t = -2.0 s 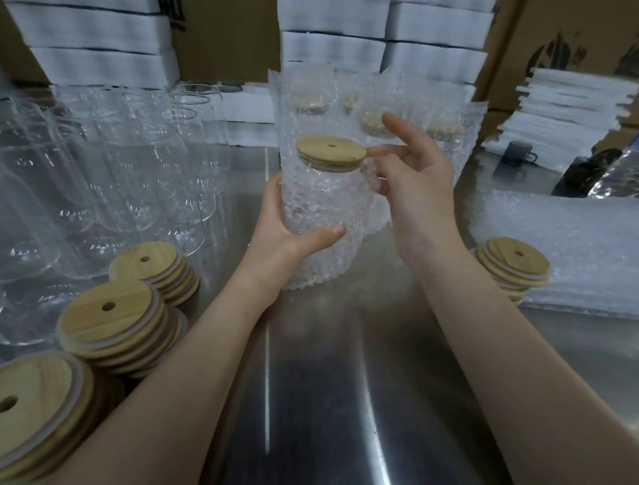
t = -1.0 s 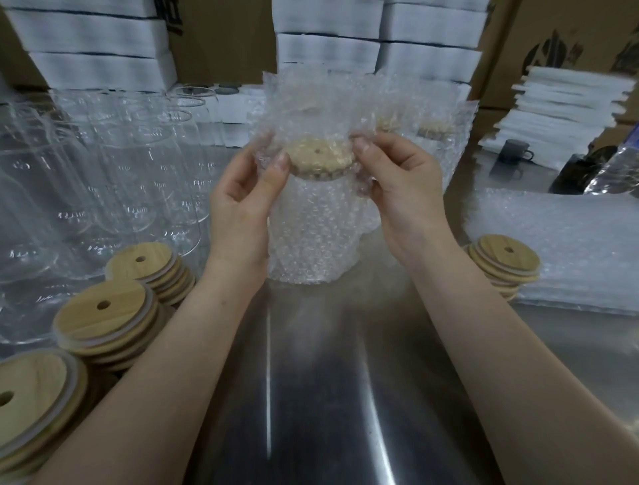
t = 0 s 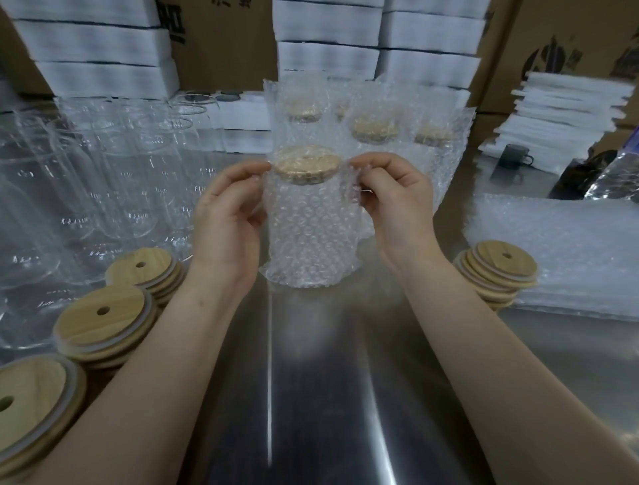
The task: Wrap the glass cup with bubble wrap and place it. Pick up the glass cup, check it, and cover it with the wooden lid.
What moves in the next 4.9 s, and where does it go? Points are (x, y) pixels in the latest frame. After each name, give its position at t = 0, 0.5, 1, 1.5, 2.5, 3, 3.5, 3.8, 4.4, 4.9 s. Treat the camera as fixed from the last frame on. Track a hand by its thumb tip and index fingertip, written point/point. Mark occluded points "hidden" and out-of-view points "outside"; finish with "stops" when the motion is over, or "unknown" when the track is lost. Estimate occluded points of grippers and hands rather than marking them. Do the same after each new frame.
lidded glass cup in bubble wrap: (310, 215) (306, 214) (305, 211) (303, 182) (306, 176) (311, 169) stops
clear glass cup: (164, 206) (164, 206) (164, 206) (164, 206) (164, 206) (163, 201) (228, 155) (312, 167) (324, 201) (317, 192)
left hand: (262, 185)/(270, 169) (290, 184)/(259, 169) (305, 202)/(291, 176) (318, 223)/(275, 184) (305, 230)/(294, 205) unknown
right hand: (359, 177)/(349, 169) (326, 149)/(325, 173) (265, 189)/(318, 155) (275, 155)/(325, 126) (287, 153)/(292, 87) (139, 179)/(159, 155) (246, 147)/(274, 126) (322, 147)/(360, 122) (336, 167)/(374, 141) (336, 177)/(314, 178)

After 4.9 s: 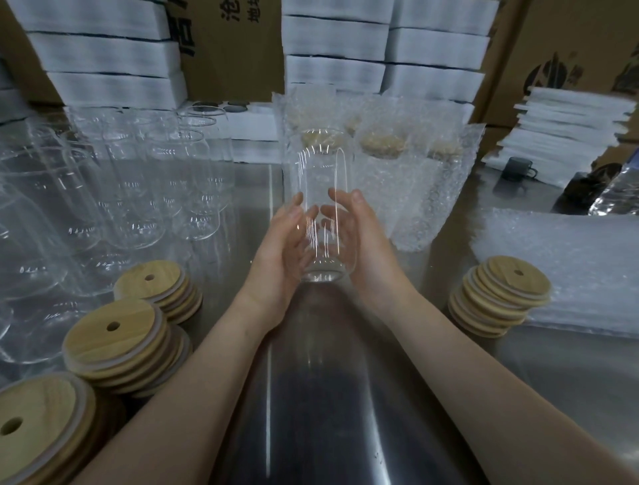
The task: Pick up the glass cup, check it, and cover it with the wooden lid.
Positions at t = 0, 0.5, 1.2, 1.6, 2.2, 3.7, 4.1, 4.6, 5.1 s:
clear glass cup: (326, 205) (326, 209) (314, 218) (325, 212) (325, 221) (337, 234) (334, 235) (340, 239) (341, 241)
left hand: (311, 210)/(311, 193) (297, 196)/(296, 179) (293, 194)/(310, 200) (294, 193)/(296, 183) (325, 211)/(316, 202) (315, 204)/(310, 185) (359, 221)/(310, 188) (319, 204)/(314, 184) (319, 203)/(317, 188)
right hand: (348, 192)/(324, 192) (318, 207)/(339, 178) (337, 188)/(317, 186) (319, 204)/(349, 165) (367, 182)/(332, 173) (378, 186)/(342, 210) (379, 186)/(343, 187) (381, 191)/(345, 212) (384, 186)/(340, 199)

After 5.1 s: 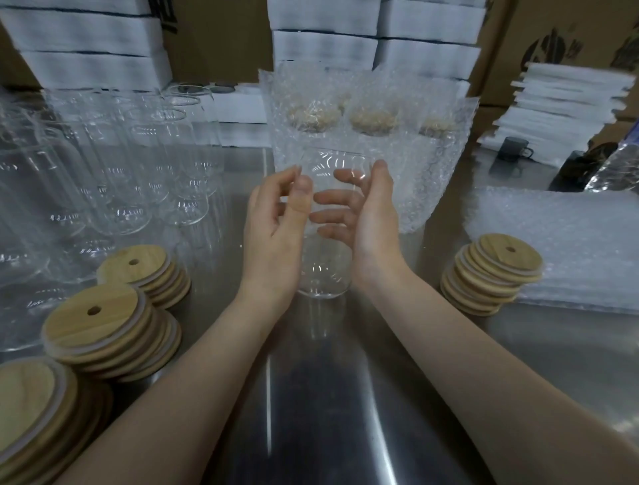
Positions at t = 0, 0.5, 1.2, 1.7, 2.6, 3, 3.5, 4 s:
clear glass cup: (330, 222) (331, 222) (329, 223) (327, 229) (320, 192) (314, 194) (298, 206) (299, 199)
left hand: (305, 180)/(304, 166) (334, 189)/(305, 168) (292, 174)/(296, 150) (349, 219)/(316, 169) (354, 230)/(293, 153) (345, 225)/(287, 152) (343, 243)/(311, 165) (335, 229)/(291, 155)
right hand: (374, 163)/(329, 179) (375, 166)/(338, 189) (369, 166)/(323, 183) (374, 165)/(342, 191) (373, 149)/(320, 147) (349, 165)/(320, 154) (342, 158)/(338, 174) (309, 198)/(315, 161)

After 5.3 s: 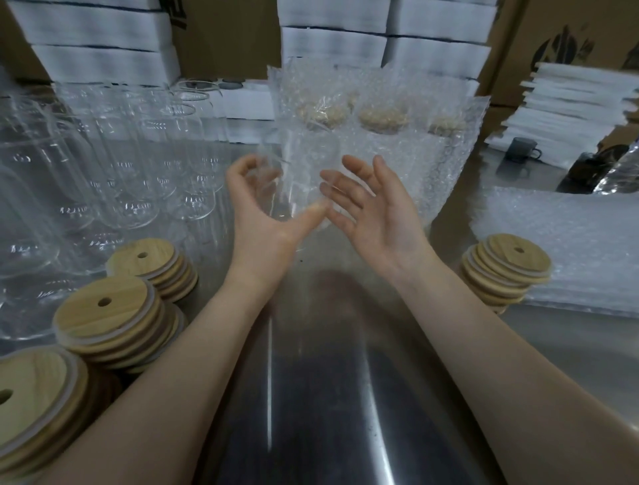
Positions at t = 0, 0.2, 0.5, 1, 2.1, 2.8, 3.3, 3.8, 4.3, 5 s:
clear glass cup: (295, 178) (277, 180) (278, 191) (280, 200) (279, 208) (289, 207) (293, 208) (276, 201) (275, 187) (242, 187)
left hand: (326, 201)/(267, 161) (271, 160)/(268, 169) (243, 156)/(306, 178) (264, 160)/(318, 189) (246, 173)/(311, 191) (254, 174)/(317, 192) (254, 177)/(324, 192) (248, 168)/(291, 198) (293, 175)/(246, 162) (279, 190)/(203, 159)
right hand: (370, 159)/(341, 164) (324, 188)/(317, 169) (284, 234)/(303, 156) (286, 203)/(289, 157) (288, 247)/(284, 169) (262, 239)/(305, 177) (312, 180)/(307, 174) (334, 184)/(312, 178) (355, 194)/(334, 189) (456, 258)/(469, 235)

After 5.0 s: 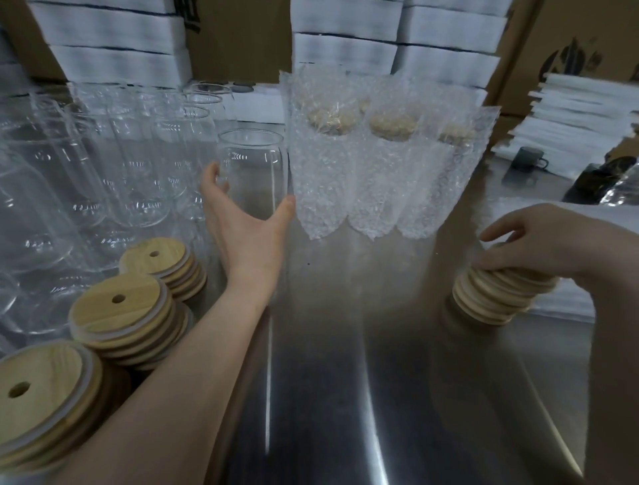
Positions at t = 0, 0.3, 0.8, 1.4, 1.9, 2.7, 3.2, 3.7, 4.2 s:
round wooden lid: (523, 260) (489, 239) (364, 213) (362, 226) (358, 218) (354, 206) (364, 214) (360, 211) (369, 215)
left hand: (290, 194)/(217, 161) (289, 194)/(197, 152) (344, 212)/(328, 165) (377, 253)/(350, 196) (364, 251)/(338, 180) (352, 211)/(348, 189) (328, 206)/(359, 206) (326, 204)/(355, 200) (335, 208)/(364, 204)
right hand: (464, 266)/(476, 243) (444, 211)/(455, 207) (375, 189)/(347, 185) (348, 196)/(343, 200) (338, 240)/(339, 188) (375, 180)/(330, 198) (336, 209)/(361, 193) (371, 187)/(353, 185) (341, 210)/(370, 200)

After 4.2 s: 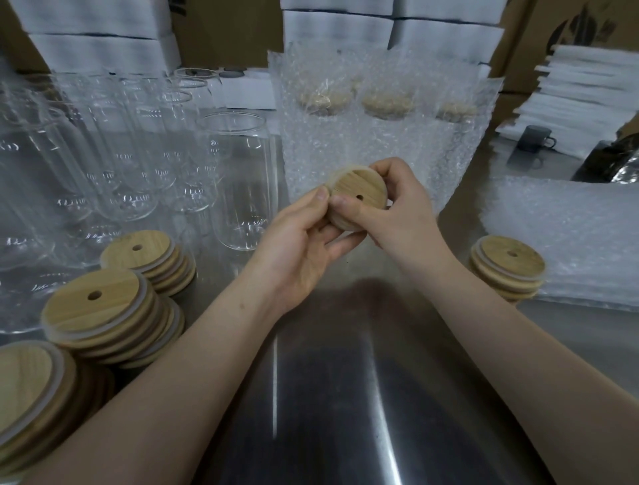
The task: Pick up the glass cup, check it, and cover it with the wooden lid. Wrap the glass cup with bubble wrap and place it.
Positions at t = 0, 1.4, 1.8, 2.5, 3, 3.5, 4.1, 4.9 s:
clear glass cup: (241, 182) (264, 175) (295, 184) (289, 190) (288, 189) (275, 178) (238, 182) (236, 183)
round wooden lid: (357, 198) (377, 171) (363, 168) (352, 175) (351, 179) (300, 133) (228, 119) (226, 117)
empty bubble wrap bag: (576, 235) (576, 235) (576, 235) (576, 235) (576, 235) (576, 235) (601, 226) (457, 207)
left hand: (326, 194)/(358, 188) (297, 193)/(232, 140) (315, 225)/(290, 145) (311, 228)/(294, 147) (307, 229)/(296, 148) (310, 196)/(241, 140) (273, 177)/(181, 146) (384, 218)/(359, 177)
right hand: (332, 195)/(363, 184) (389, 159)/(386, 144) (353, 171)/(371, 128) (339, 198)/(355, 143) (338, 204)/(354, 146) (439, 134)/(430, 134) (519, 192)/(505, 183) (372, 159)/(379, 168)

